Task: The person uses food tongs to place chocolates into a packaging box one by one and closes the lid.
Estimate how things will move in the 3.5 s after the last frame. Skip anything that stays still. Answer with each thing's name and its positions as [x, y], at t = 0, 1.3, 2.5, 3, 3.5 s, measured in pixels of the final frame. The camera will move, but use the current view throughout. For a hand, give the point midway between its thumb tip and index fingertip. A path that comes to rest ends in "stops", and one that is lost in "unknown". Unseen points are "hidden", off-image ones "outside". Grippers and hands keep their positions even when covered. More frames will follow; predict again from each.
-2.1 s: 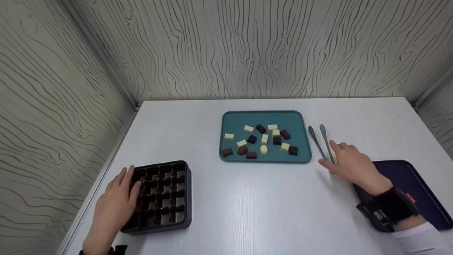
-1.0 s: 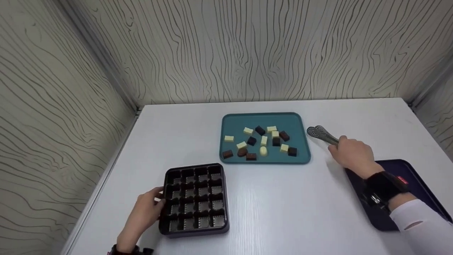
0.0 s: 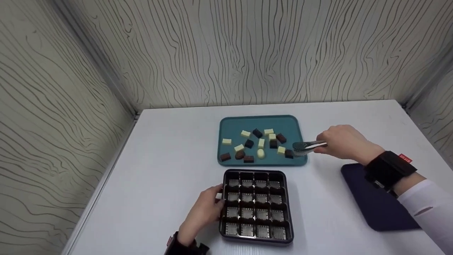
dark compartmented chocolate box: [256, 206] [274, 206] stops
metal food tongs: [316, 145] [301, 144] [270, 164] [255, 170] hidden
dark square chocolate: [289, 154] [289, 154] [254, 173] [248, 180] hidden
left hand: [230, 197] [245, 196] stops
right hand: [324, 156] [312, 151] [284, 171] [266, 174] unknown

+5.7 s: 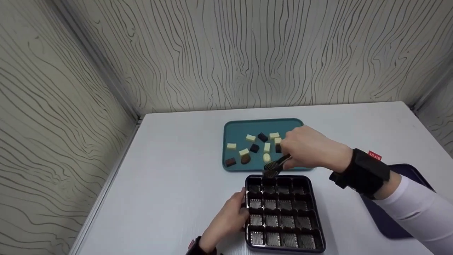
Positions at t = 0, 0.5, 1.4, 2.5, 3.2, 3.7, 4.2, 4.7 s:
metal food tongs: hidden [282, 172] [275, 177] [301, 141] [291, 142] [291, 142] [300, 158] [303, 173]
dark square chocolate: [278, 149] [278, 149] [278, 149] [278, 149] [279, 149] [278, 150] [282, 165] [285, 181]

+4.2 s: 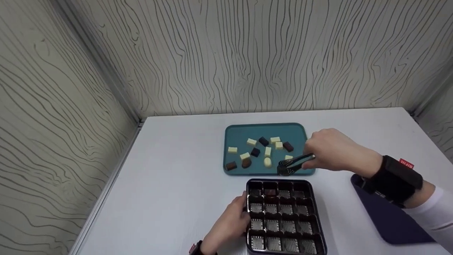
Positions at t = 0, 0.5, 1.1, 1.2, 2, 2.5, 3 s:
metal food tongs: [302, 161] [304, 177] [295, 179] [295, 179] [309, 157] [308, 141] hidden
dark square chocolate: [283, 169] [286, 185] [285, 191] stops
right hand: [314, 173] [316, 188] [306, 188] [305, 188] [321, 170] [318, 151] unknown

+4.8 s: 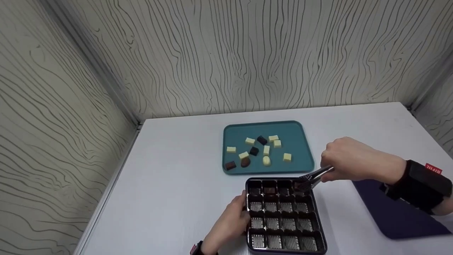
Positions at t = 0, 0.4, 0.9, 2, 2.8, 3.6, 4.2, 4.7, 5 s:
metal food tongs: [320, 174] [316, 175] [310, 177] [317, 178] [314, 181] [324, 178] [325, 178] [326, 182] [329, 183]
right hand: [333, 186] [327, 184] [321, 186] [328, 188] [327, 191] [338, 190] [340, 191] [337, 190] [341, 192]

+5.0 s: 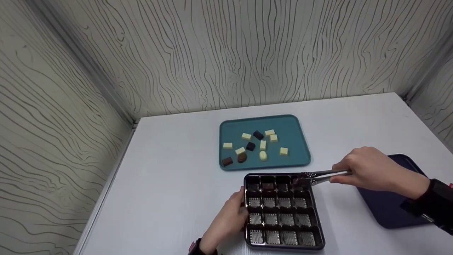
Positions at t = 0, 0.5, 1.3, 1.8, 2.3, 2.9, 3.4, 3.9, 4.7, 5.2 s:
metal food tongs: [326, 176] [318, 176] [316, 173] [315, 175] [317, 172] [313, 177] [307, 173] [301, 171] [306, 176] [307, 171]
right hand: [337, 185] [328, 187] [327, 184] [328, 185] [329, 182] [325, 188] [318, 178] [310, 174] [317, 174] [318, 179]

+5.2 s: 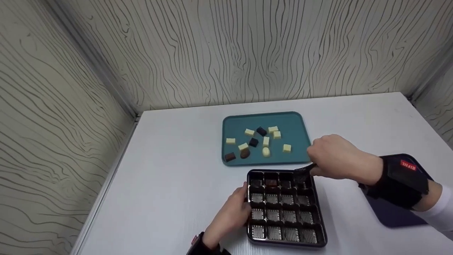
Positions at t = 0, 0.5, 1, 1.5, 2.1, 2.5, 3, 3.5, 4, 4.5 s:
metal food tongs: [311, 168] [315, 169] [311, 174] [321, 171] [326, 176] [314, 176] [315, 155] [279, 146] [268, 148] [267, 148]
brown rectangular chocolate: [301, 181] [302, 181] [303, 182] [292, 177] [301, 181] stops
right hand: [322, 176] [327, 179] [323, 182] [334, 184] [336, 187] [326, 184] [328, 166] [291, 152] [280, 151] [278, 151]

